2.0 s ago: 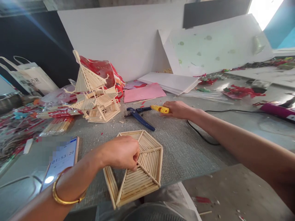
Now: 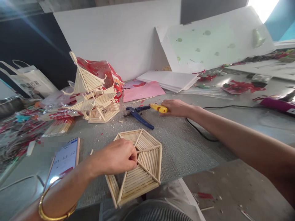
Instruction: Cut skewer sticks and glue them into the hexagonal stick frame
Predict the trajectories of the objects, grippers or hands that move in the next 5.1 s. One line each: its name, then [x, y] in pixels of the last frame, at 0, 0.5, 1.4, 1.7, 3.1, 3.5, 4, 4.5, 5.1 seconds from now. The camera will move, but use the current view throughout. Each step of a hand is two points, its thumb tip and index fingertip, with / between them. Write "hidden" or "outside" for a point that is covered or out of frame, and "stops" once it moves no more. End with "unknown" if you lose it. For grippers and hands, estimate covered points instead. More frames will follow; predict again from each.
yellow hot glue gun: [159, 109] [160, 108] [159, 108] [160, 108] [163, 101] [167, 104] [169, 108] stops
long wooden skewer: hidden hidden hidden hidden [146, 99] [132, 103] [113, 87] [104, 90] [118, 97]
left hand: [131, 164]/[133, 169] [130, 163]/[131, 170] [130, 164]/[131, 170] [134, 152]/[132, 160] [141, 103]/[139, 100] [119, 115]/[120, 118] [108, 109]/[108, 110] [105, 112]/[104, 112] [114, 117]/[114, 117]
right hand: [159, 115]/[163, 110] [160, 115]/[163, 110] [160, 115]/[163, 110] [160, 115]/[162, 109] [163, 105]/[166, 102] [169, 109]/[172, 106] [137, 111]/[136, 114] [127, 132]/[127, 133] [134, 162]/[138, 164]

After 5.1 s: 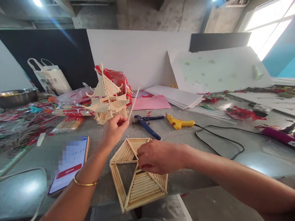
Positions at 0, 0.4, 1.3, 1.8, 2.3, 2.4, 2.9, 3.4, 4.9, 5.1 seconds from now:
long wooden skewer: [134, 105] [134, 106] [118, 92] [120, 95] [133, 109] [133, 128] hidden hidden [132, 161] [133, 160]
short wooden stick offcut: hidden hidden [147, 144] [144, 149] [131, 127] stops
left hand: [128, 122]/[127, 123] [129, 123]/[128, 123] [119, 114]/[117, 113] [121, 115]/[119, 115] [123, 126]/[124, 126] [127, 131]/[130, 133] [114, 109]/[114, 110] [118, 188]/[125, 180] [110, 178]/[112, 174] [111, 178]/[112, 174]
right hand: [143, 168]/[146, 171] [143, 170]/[147, 172] [143, 135]/[141, 138] [148, 149]/[145, 149] [133, 125]/[133, 126] [136, 123]/[134, 123] [152, 138]/[149, 140] [153, 154]/[150, 155] [156, 166]/[153, 168] [156, 166]/[154, 169]

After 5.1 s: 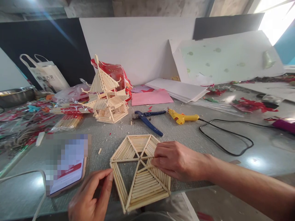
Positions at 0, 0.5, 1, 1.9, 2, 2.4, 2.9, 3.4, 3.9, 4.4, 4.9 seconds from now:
long wooden skewer: [134, 159] [132, 160] [146, 159] [149, 159] [150, 159] [125, 99] [122, 95] [128, 101] [134, 103] [135, 104] [137, 107]
left hand: [111, 179]/[112, 174] [121, 173]/[122, 166] [140, 167]/[144, 170] [141, 165]/[145, 170] [141, 163]/[145, 166] [117, 129]/[116, 128] [122, 113]/[120, 115] [121, 119]/[122, 119] [125, 121]/[126, 121] stops
right hand: [159, 165]/[156, 167] [160, 165]/[157, 168] [159, 167]/[160, 169] [159, 163]/[163, 166] [158, 160]/[163, 162] [153, 113]/[154, 107] [147, 123]/[151, 119] [159, 129]/[159, 127] [157, 132]/[156, 130] [157, 133]/[157, 131] [157, 133]/[158, 132]

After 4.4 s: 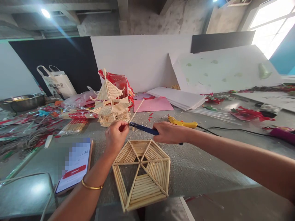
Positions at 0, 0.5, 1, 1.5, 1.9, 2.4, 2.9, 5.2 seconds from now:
blue-handled cutters: [149, 130] [149, 131] [149, 131] [149, 130] [145, 128] [143, 131] [143, 132] [149, 121]
long wooden skewer: [136, 111] [138, 113] [138, 113] [139, 113] [135, 114] [134, 120] [135, 119] [140, 98]
left hand: [126, 126]/[128, 127] [128, 127]/[129, 127] [128, 126]/[129, 126] [128, 126]/[128, 125] [126, 128]/[126, 134] [124, 131]/[126, 134] [126, 131]/[126, 136] [127, 126]/[126, 126]
right hand: [156, 138]/[157, 136] [157, 138]/[158, 137] [157, 137]/[158, 137] [157, 137]/[159, 137] [151, 135]/[153, 133] [139, 137]/[154, 138] [141, 139]/[155, 138] [143, 107]/[143, 104]

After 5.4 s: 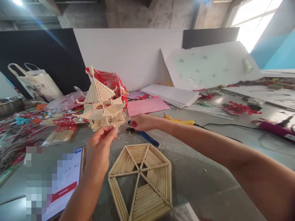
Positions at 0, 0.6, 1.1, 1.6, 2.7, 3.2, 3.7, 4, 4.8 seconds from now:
long wooden skewer: [126, 125] [129, 129] [139, 132] stops
small wooden skewer piece: [115, 127] [125, 133] [136, 145] [143, 175] hidden hidden hidden hidden [147, 171]
left hand: [117, 129]/[115, 128] [129, 136]/[128, 135] [136, 147]/[136, 148] [141, 177]/[140, 182] [140, 182]/[142, 189] [141, 184]/[142, 189] [143, 184]/[142, 188] [142, 184]/[142, 189] [146, 173]/[142, 177]
right hand: [136, 126]/[133, 127] [138, 128]/[134, 129] [138, 147]/[138, 148] [141, 152]/[138, 146] [142, 151]/[140, 148] [143, 153]/[141, 151] [143, 155]/[140, 152] [143, 155]/[141, 152] [178, 119]/[171, 115]

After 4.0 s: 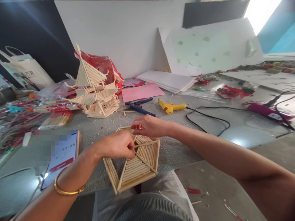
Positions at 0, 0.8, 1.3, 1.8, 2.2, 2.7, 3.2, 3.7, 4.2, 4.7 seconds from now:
yellow hot glue gun: [170, 107] [170, 107] [169, 106] [169, 108] [161, 122] [159, 125] [159, 125] [160, 117] [156, 130] [155, 129]
small wooden skewer piece: hidden [137, 146] [140, 119] [131, 111] [132, 114] [134, 116] [134, 116] [128, 113] [126, 111] [127, 110]
left hand: [132, 156]/[132, 161] [136, 148]/[133, 151] [140, 123]/[139, 122] [134, 116]/[132, 112] [133, 117]/[131, 116] [133, 118]/[132, 117] [134, 118]/[132, 118] [131, 115]/[127, 115] [126, 111]/[126, 113] [129, 111]/[128, 114]
right hand: [134, 134]/[133, 132] [170, 102]/[164, 98] [174, 110]/[171, 107] [163, 114]/[163, 107] [159, 123]/[159, 120] [159, 123]/[160, 124] [158, 124]/[160, 124] [160, 118]/[161, 117] [155, 124]/[156, 125] [155, 122]/[157, 125]

